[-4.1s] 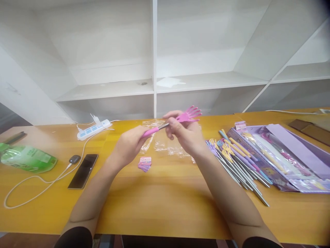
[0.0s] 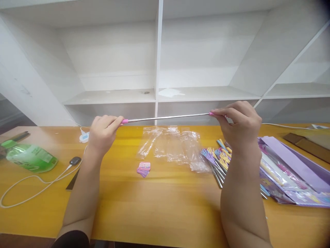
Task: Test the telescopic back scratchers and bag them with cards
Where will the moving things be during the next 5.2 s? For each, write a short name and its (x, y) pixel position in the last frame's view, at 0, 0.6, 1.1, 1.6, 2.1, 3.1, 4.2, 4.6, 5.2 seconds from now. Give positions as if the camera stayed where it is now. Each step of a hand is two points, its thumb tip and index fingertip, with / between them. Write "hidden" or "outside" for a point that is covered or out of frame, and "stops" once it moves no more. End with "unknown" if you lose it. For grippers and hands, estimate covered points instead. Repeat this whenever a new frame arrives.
pink telescopic back scratcher: (168, 117) (159, 125) (154, 131) (154, 131) (153, 132) (148, 126) (167, 116) (177, 114) (173, 112)
left hand: (119, 122)/(124, 121) (134, 128)/(139, 127) (143, 132)/(146, 132) (146, 133)/(147, 132) (142, 135)/(146, 133) (121, 130)/(123, 131) (103, 125)/(104, 126) (107, 122)/(110, 122) (101, 120)/(103, 118)
right hand: (212, 113)/(211, 116) (182, 121)/(183, 125) (165, 130)/(167, 133) (166, 131)/(166, 131) (165, 130)/(166, 133) (176, 123)/(176, 127) (226, 109)/(231, 112) (243, 106)/(248, 109) (241, 107)/(239, 106)

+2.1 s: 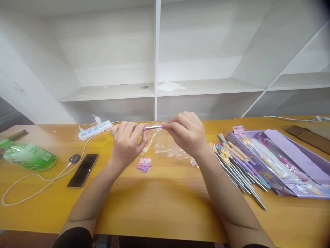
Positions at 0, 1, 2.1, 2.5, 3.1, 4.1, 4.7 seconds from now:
pink telescopic back scratcher: (153, 127) (147, 121) (167, 110) (177, 108) (173, 106) (169, 112) (156, 120)
left hand: (141, 131)/(145, 129) (119, 126)/(121, 127) (100, 122)/(101, 122) (104, 118)/(106, 118) (97, 116)/(99, 114) (123, 120)/(126, 117) (132, 123)/(133, 121)
right hand: (165, 125)/(166, 128) (176, 117)/(177, 122) (230, 101)/(234, 105) (248, 97)/(253, 100) (245, 98)/(244, 98) (215, 103)/(212, 105) (182, 116)/(177, 119)

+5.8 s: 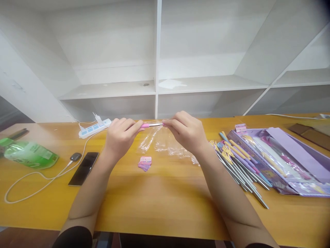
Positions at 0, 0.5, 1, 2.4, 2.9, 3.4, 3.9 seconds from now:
pink telescopic back scratcher: (153, 125) (154, 125) (167, 109) (188, 104) (183, 100) (179, 101) (176, 102)
left hand: (143, 126)/(142, 126) (140, 127)/(145, 125) (112, 114)/(120, 113) (89, 113)/(90, 110) (83, 114)/(87, 109) (81, 116)/(84, 112) (98, 114)/(105, 112)
right hand: (167, 123)/(165, 125) (167, 123)/(166, 125) (216, 104)/(214, 105) (280, 89)/(285, 97) (279, 96)/(281, 89) (273, 94)/(271, 90) (253, 93)/(247, 92)

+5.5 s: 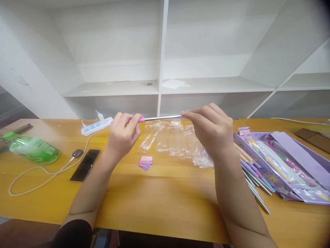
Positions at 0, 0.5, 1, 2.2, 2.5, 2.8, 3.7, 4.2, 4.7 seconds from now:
pink telescopic back scratcher: (161, 117) (155, 125) (156, 125) (158, 125) (170, 127) (198, 121) (173, 136) (198, 141) (196, 135)
clear plastic bag: (150, 136) (150, 136) (150, 136) (150, 136) (150, 136) (153, 136) (161, 138) (162, 137) (153, 134)
left hand: (135, 123)/(143, 118) (144, 129)/(152, 125) (143, 127)/(149, 127) (149, 128)/(150, 127) (158, 140)/(157, 141) (160, 149)/(161, 151) (158, 139)/(159, 140) (163, 162)/(167, 134) (158, 140)/(159, 128)
right hand: (194, 115)/(182, 116) (178, 126)/(163, 123) (176, 127)/(166, 126) (171, 124)/(170, 125) (179, 117)/(182, 118) (193, 103)/(195, 108) (166, 139)/(164, 142) (175, 137)/(171, 141) unknown

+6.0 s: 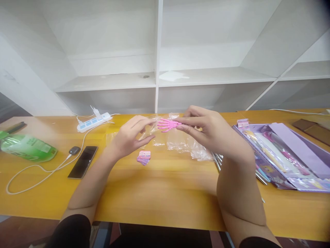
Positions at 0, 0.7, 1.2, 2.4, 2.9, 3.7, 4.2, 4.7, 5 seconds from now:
pink telescopic back scratcher: (189, 125) (189, 126) (188, 126) (182, 125) (179, 122) (164, 132) (153, 135) (143, 141) (143, 146)
clear plastic bag: (139, 131) (142, 132) (142, 133) (139, 136) (144, 137) (139, 144) (142, 143) (135, 141) (132, 142)
left hand: (153, 135)/(157, 123) (155, 137)/(158, 124) (157, 141)/(161, 124) (155, 127)/(148, 124) (156, 134)/(150, 127) (154, 136)/(146, 132) (152, 129)/(140, 128) (144, 127)/(132, 127) (145, 128)/(135, 128)
right hand: (179, 127)/(170, 126) (177, 129)/(172, 132) (175, 132)/(170, 121) (194, 125)/(200, 124) (200, 113)/(203, 111) (179, 119)/(182, 114) (165, 129)/(165, 122) (157, 133)/(156, 125) (153, 137)/(154, 128)

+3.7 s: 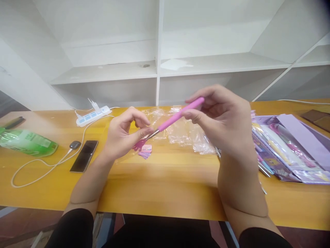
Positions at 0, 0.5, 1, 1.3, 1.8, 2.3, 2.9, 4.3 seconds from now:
pink telescopic back scratcher: (166, 125) (154, 128) (143, 135) (143, 140) (150, 143) (156, 137) (145, 140) (150, 135)
clear plastic bag: (137, 139) (141, 137) (139, 135) (140, 135) (148, 139) (155, 137) (144, 140) (149, 136)
left hand: (155, 129)/(147, 125) (152, 122)/(140, 121) (144, 120)/(131, 120) (145, 121)/(134, 121) (152, 123)/(149, 118) (164, 131)/(165, 125) (160, 122)/(155, 125) (150, 118)/(150, 123)
right hand: (183, 111)/(186, 105) (167, 122)/(167, 113) (158, 126)/(157, 117) (153, 130)/(155, 121) (162, 117)/(159, 116) (170, 105)/(168, 111) (159, 122)/(149, 117) (153, 127)/(156, 126)

